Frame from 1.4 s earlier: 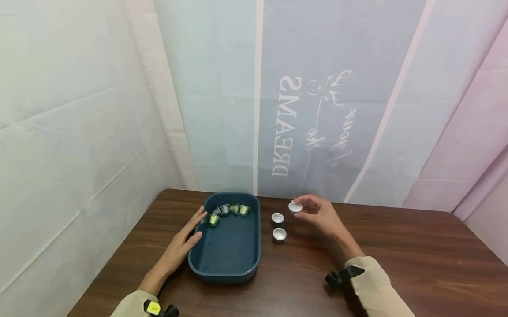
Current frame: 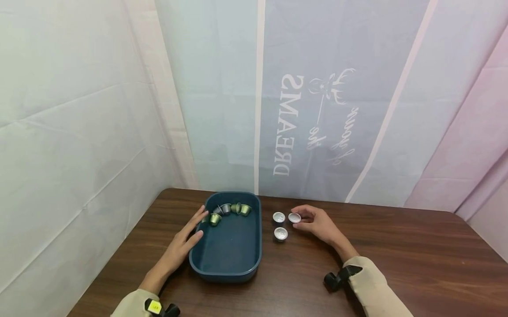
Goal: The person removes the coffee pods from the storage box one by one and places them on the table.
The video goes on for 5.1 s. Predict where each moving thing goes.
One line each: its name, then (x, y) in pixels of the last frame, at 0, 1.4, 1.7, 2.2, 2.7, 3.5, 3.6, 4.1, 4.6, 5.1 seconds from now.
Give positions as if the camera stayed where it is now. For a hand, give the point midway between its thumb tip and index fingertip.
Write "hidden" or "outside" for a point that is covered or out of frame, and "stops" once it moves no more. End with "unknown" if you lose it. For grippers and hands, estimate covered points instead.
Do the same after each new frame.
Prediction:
right hand: (298, 220) (298, 221) (297, 221) (300, 221) (305, 212) (282, 205) (277, 205) (255, 204) (237, 205) (226, 206)

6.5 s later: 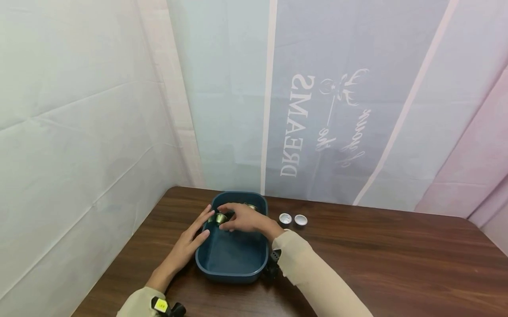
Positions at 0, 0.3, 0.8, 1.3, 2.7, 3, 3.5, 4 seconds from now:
green coffee pod with silver top: (221, 218) (221, 219) (221, 229) (224, 238) (224, 232) (229, 225) (247, 210) (265, 212)
right hand: (220, 220) (220, 222) (220, 232) (223, 244) (224, 236) (229, 229) (249, 214) (270, 217)

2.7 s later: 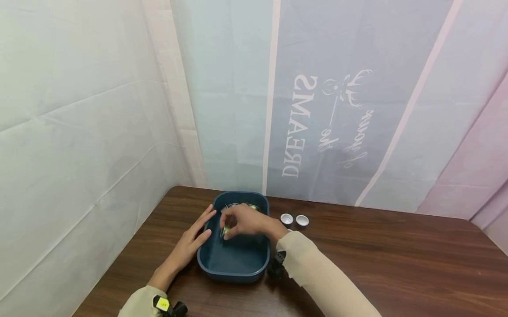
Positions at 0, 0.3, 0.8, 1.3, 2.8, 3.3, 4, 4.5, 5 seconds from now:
green coffee pod with silver top: (225, 232) (231, 224) (249, 210) (267, 212) (307, 232) (307, 237) stops
right hand: (226, 236) (231, 228) (251, 214) (272, 217) (314, 239) (313, 244) stops

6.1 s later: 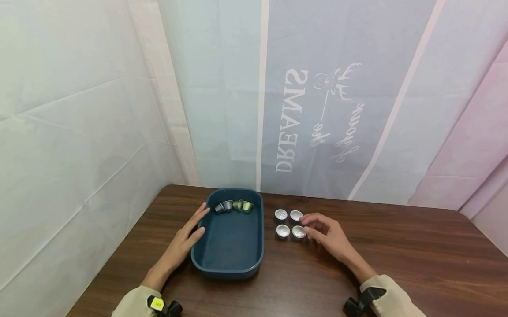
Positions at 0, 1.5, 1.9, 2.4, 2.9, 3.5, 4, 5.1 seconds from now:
dark coffee pod with silver top: (219, 209) (219, 209) (219, 209) (219, 209) (219, 209) (216, 216) (217, 224) (219, 231)
right hand: (309, 230) (242, 197) (231, 195) (220, 203) (217, 209) (217, 218) (215, 226) (217, 236)

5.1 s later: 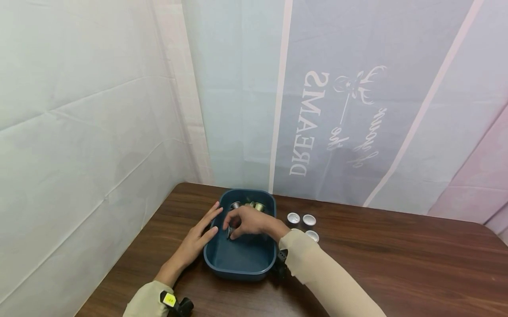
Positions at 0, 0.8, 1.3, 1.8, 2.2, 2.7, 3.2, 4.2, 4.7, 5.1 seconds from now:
dark coffee pod with silver top: (231, 232) (230, 224) (244, 221) (265, 213) (288, 212) (307, 211) (321, 211) (329, 214) (328, 220) (328, 222)
right hand: (229, 236) (230, 229) (245, 223) (268, 218) (291, 217) (311, 217) (325, 217) (333, 220) (332, 225) (330, 227)

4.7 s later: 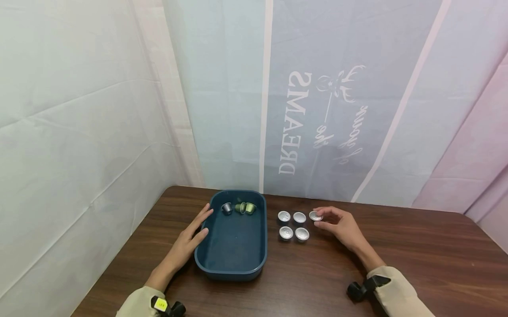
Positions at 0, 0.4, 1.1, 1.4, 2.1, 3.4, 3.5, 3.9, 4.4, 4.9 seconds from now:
right hand: (321, 221) (319, 223) (319, 224) (320, 225) (319, 224) (326, 212) (326, 210) (304, 201) (274, 199) (250, 202)

